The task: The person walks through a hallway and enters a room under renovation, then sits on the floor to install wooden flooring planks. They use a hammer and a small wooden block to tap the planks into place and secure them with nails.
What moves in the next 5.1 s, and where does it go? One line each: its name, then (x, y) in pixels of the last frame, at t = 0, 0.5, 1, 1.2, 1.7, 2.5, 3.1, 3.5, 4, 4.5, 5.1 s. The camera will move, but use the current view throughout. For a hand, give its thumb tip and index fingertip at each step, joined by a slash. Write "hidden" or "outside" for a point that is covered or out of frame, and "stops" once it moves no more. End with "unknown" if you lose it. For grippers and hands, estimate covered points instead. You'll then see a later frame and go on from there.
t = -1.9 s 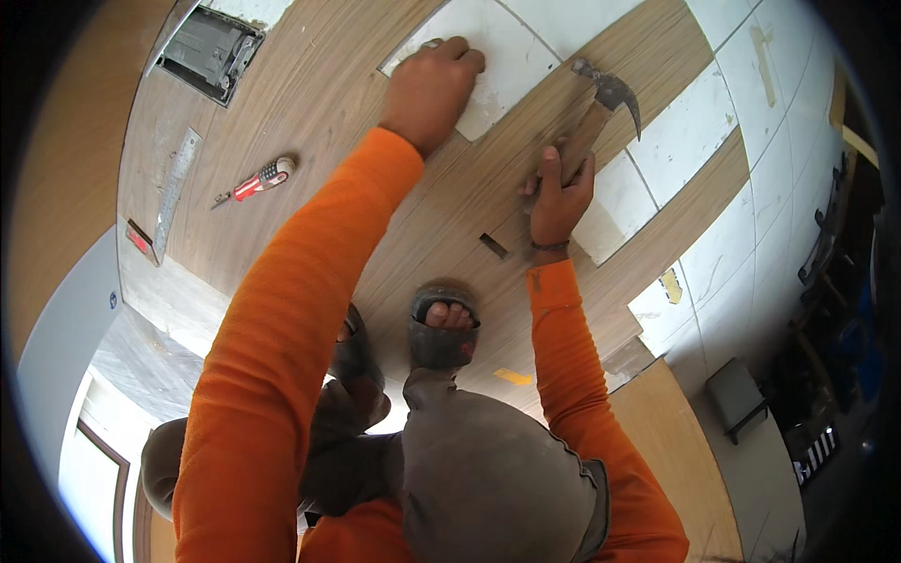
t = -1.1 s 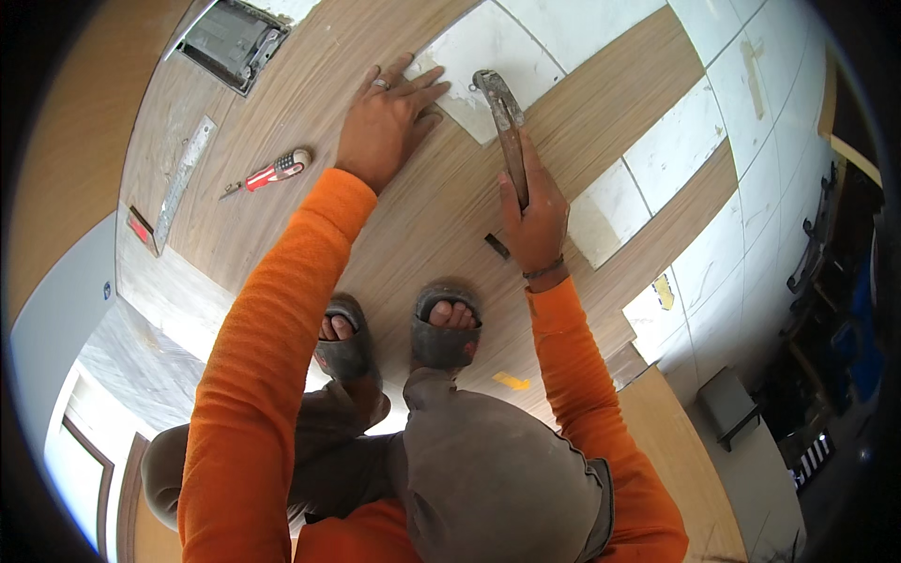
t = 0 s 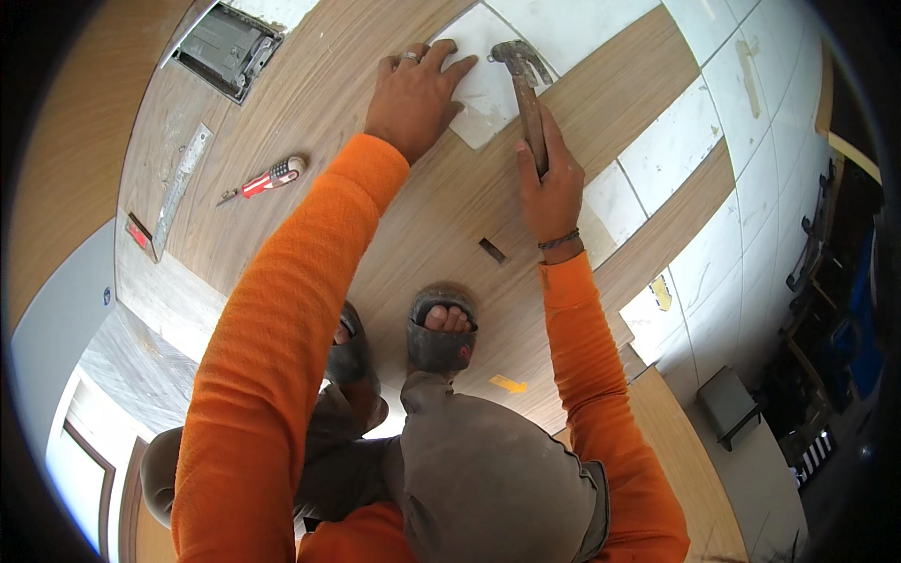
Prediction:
claw hammer with wooden handle: (531, 110) (531, 110) (534, 101) (525, 103) (539, 98) (530, 98) (563, 138) (544, 139) (407, 254) (396, 222) (409, 223)
small metal washer: (490, 58) (490, 58) (490, 58) (490, 58) (490, 58) hidden hidden hidden hidden hidden (217, 241)
small metal screw: hidden hidden hidden hidden hidden hidden hidden (353, 230) (353, 230) (353, 230) (328, 249)
left hand: (453, 99)/(472, 55) (452, 102)/(465, 55) (448, 109)/(465, 57) (448, 106)/(465, 56) (447, 108)/(464, 56) (447, 110)/(465, 56) (474, 43)/(482, 14) (470, 21)/(462, 24) (422, 49)/(450, 34) (417, 59)/(436, 46) (228, 229)/(234, 191)
right hand: (524, 144)/(543, 108) (523, 144)/(541, 110) (525, 134)/(544, 96) (523, 133)/(538, 97) (532, 129)/(552, 93) (523, 128)/(543, 93) (531, 158)/(541, 154) (514, 169)/(528, 160) (412, 286)/(425, 257) (395, 256)/(415, 223) (367, 241)/(359, 232)

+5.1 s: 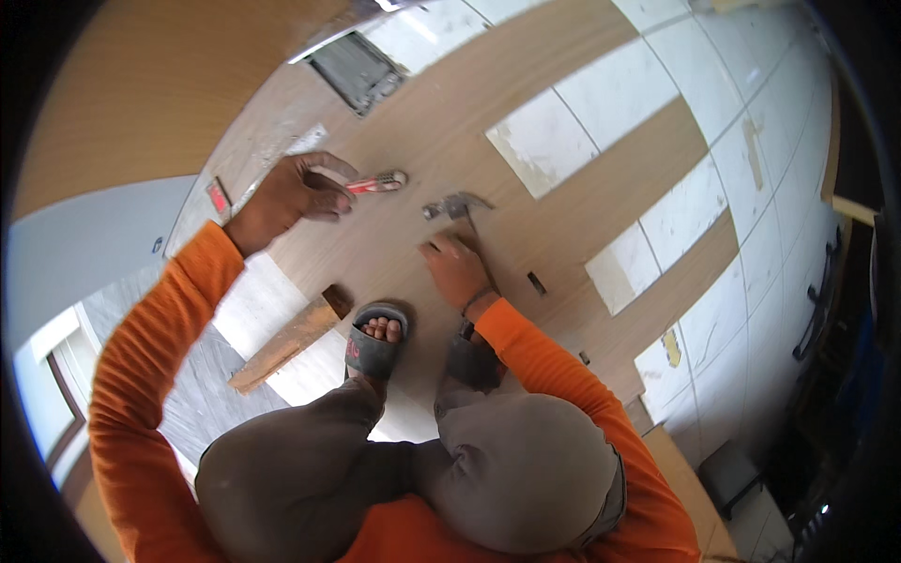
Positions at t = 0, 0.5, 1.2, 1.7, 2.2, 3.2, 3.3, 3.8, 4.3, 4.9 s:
small metal washer: (352, 196) (391, 211) (396, 206) (403, 204) (402, 201) (403, 205) (403, 205) (405, 213) stops
small metal screw: (417, 242) (406, 239) (383, 214) (400, 208) (398, 203) (399, 207) (398, 207) (402, 215) stops
left hand: (340, 203)/(351, 178) (387, 214)/(389, 193) (388, 205)/(395, 192) (398, 201)/(404, 189) (398, 203)/(402, 196) (397, 209)/(403, 200) (395, 208)/(403, 198) (396, 217)/(408, 206) (397, 223)/(407, 207) (400, 225)/(410, 212)
right hand: (430, 260)/(424, 252) (423, 246)/(424, 230) (397, 216)/(400, 209) (410, 210)/(408, 202) (408, 205)/(409, 197) (406, 210)/(407, 201) (407, 209)/(407, 200) (405, 220)/(405, 206) (403, 213)/(403, 208) (411, 216)/(409, 210)

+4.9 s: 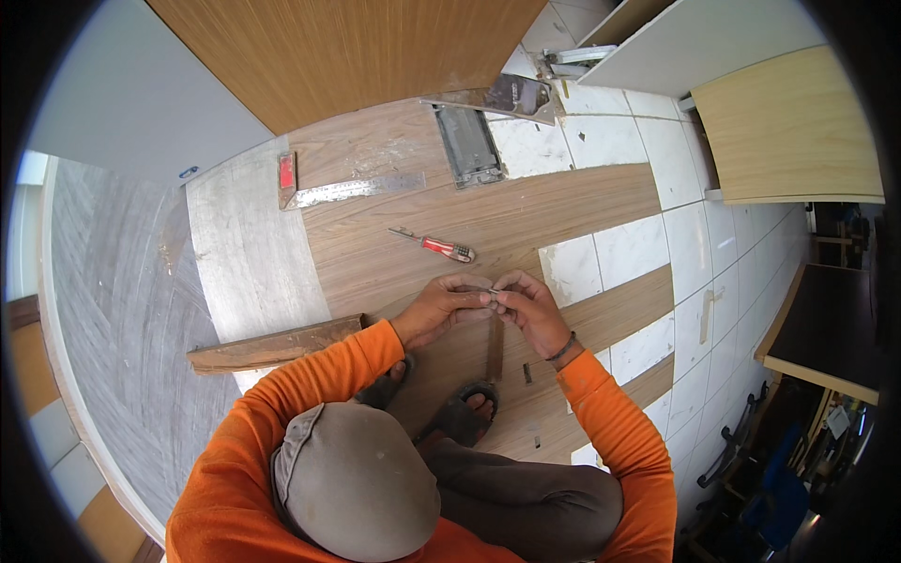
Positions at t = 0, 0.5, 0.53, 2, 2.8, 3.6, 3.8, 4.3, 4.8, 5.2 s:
small metal washer: (491, 293) (488, 287) (489, 287) (486, 290) (478, 278) (488, 190) (486, 189) (485, 192) (504, 197) hidden
small metal screw: (494, 293) (490, 289) (490, 289) (487, 291) (478, 280) (488, 190) (486, 189) (485, 192) (504, 197) hidden
left hand: (483, 296)/(491, 289) (477, 287)/(480, 283) (476, 286)/(480, 282) (478, 290)/(481, 290) (407, 265)/(385, 232) (390, 271)/(320, 219) (389, 271)/(321, 221) (389, 273)/(323, 225) (373, 281)/(307, 223) unknown
right hand: (501, 294)/(498, 288) (494, 295)/(495, 290) (494, 295)/(495, 291) (489, 298)/(491, 287) (484, 280)/(486, 276) (489, 190)/(492, 187) (488, 192)/(491, 192) (486, 193)/(491, 195) (503, 197)/(504, 199) (492, 200)/(493, 202)

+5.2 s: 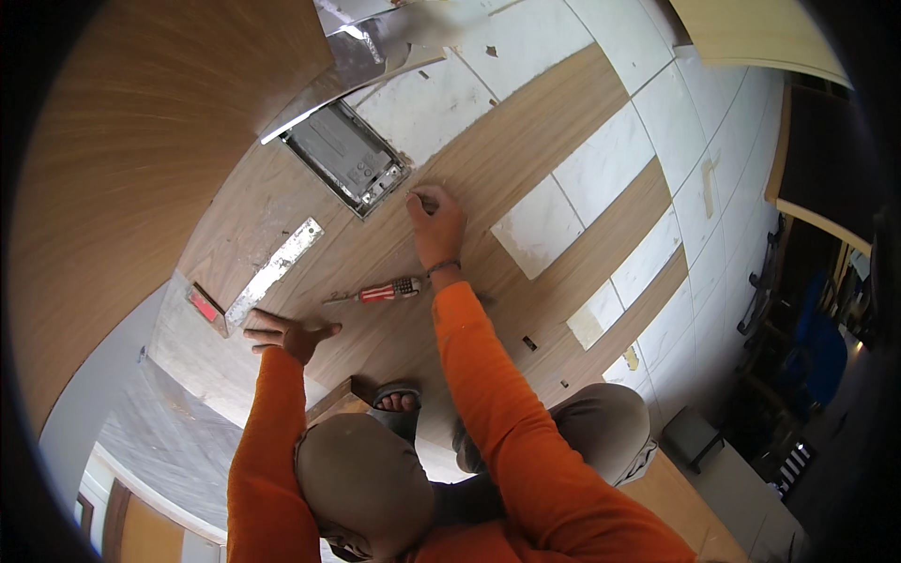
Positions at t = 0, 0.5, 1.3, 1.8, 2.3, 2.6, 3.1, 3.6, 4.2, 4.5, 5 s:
right hand: (409, 196)/(413, 194) (418, 201)/(425, 196) (388, 189)/(391, 181) (396, 188)/(400, 181) (391, 193)/(397, 183) (391, 190)/(398, 184) (395, 183)/(405, 178) (402, 181)/(410, 173) (396, 185)/(411, 179) stops

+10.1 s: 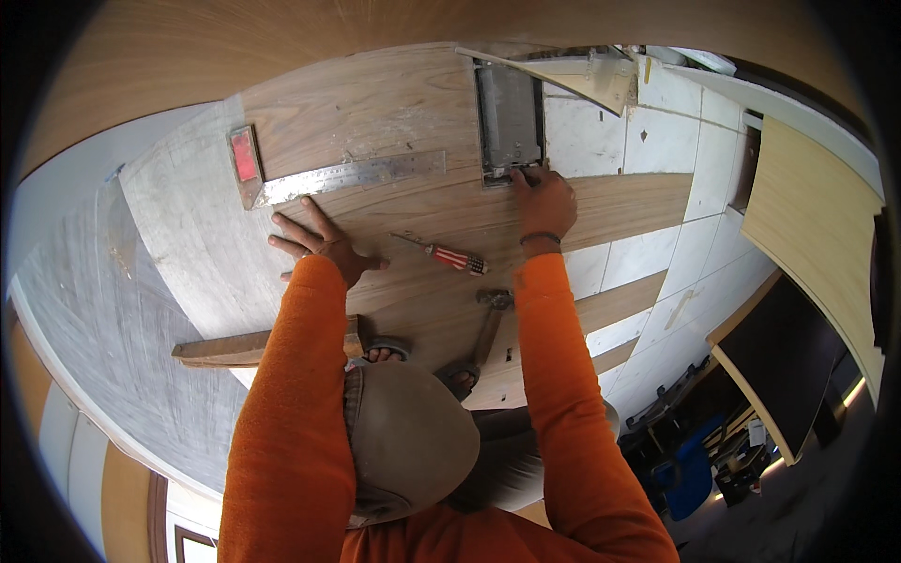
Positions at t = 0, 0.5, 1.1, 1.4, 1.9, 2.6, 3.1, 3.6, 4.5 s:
screwdriver with stars-and-stripes handle: (442, 253) (442, 253) (442, 253) (442, 253) (442, 253) (442, 253) (442, 253) (442, 253) (563, 218)
small metal washer: hidden hidden hidden (548, 196) (532, 207) hidden hidden hidden hidden
small metal screw: hidden hidden hidden (548, 198) (532, 207) hidden hidden hidden hidden
left hand: (386, 264)/(300, 202) (381, 264)/(301, 201) (381, 262)/(301, 200) (379, 263)/(297, 204) (366, 257)/(282, 197) (344, 252)/(263, 192) (334, 259)/(253, 200) (356, 254)/(270, 195) (375, 254)/(292, 190)
right hand: (517, 175)/(530, 175) (507, 174)/(519, 174) (513, 172)/(524, 173) (539, 196)/(544, 197) (534, 211)/(537, 208) (537, 216)/(549, 218) (533, 217)/(543, 220) (535, 218)/(546, 218) (562, 228)/(565, 202)

